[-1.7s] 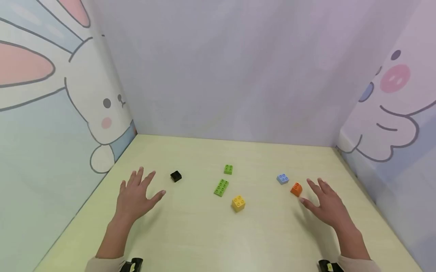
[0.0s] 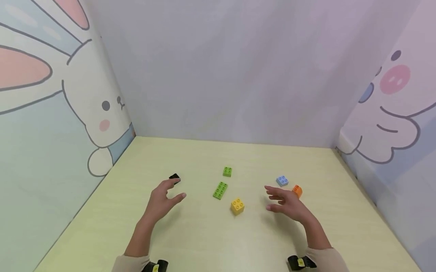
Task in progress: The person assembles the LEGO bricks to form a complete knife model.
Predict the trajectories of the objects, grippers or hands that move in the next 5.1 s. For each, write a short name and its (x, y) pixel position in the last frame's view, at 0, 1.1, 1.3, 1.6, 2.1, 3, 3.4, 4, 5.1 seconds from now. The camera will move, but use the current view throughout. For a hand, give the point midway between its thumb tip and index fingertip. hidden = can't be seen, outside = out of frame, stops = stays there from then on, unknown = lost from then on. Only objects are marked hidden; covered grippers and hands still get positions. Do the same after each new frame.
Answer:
long green plate: (220, 190) (220, 190) (220, 190) (220, 190) (220, 190) (221, 188) (221, 187) (222, 183) (229, 189)
left hand: (181, 190) (204, 191) (208, 191) (212, 191) (216, 192) (220, 196) (219, 192) (219, 189) (224, 188)
right hand: (267, 200) (247, 201) (243, 203) (240, 205) stops

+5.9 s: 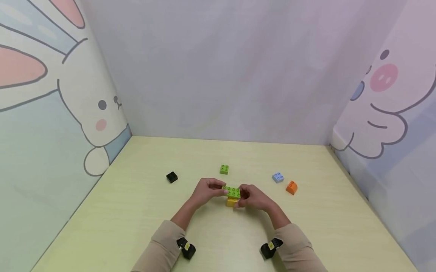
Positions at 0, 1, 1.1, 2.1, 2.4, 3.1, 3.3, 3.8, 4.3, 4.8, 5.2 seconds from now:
left hand: (227, 191) (230, 198) stops

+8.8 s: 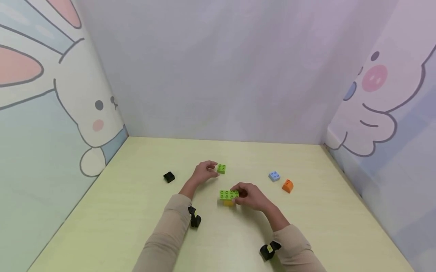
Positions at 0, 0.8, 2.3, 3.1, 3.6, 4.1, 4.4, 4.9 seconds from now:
small green square brick: (221, 168) (222, 169) (223, 174) (226, 180) (227, 186) (228, 189) (229, 191) (231, 193)
left hand: (218, 170) (220, 170) (221, 175) (224, 182) (225, 189) (227, 192) (229, 193) (231, 195)

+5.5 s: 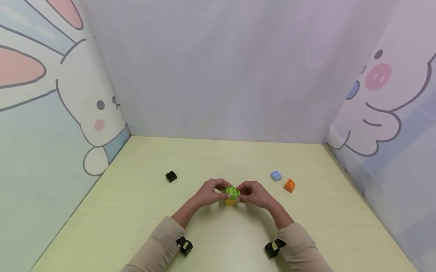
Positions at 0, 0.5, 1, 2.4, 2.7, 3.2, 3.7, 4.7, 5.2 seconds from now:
right hand: (237, 198) (237, 198) (237, 199) (238, 198) (238, 198) (238, 198) (248, 196) (264, 185) (271, 177)

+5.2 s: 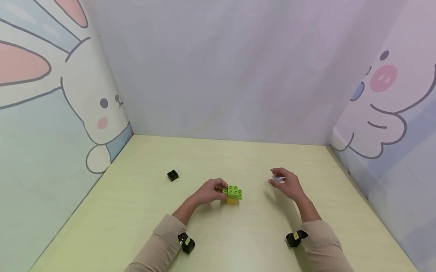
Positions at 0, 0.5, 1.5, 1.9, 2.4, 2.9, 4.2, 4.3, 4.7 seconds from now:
light blue square brick: (279, 178) (279, 178) (280, 173) (281, 173) (279, 175) (274, 177) (254, 183) (252, 183) (247, 184)
right hand: (273, 177) (280, 174) (283, 176) (285, 176) (283, 177) (278, 179) (257, 186) (256, 187) (250, 187)

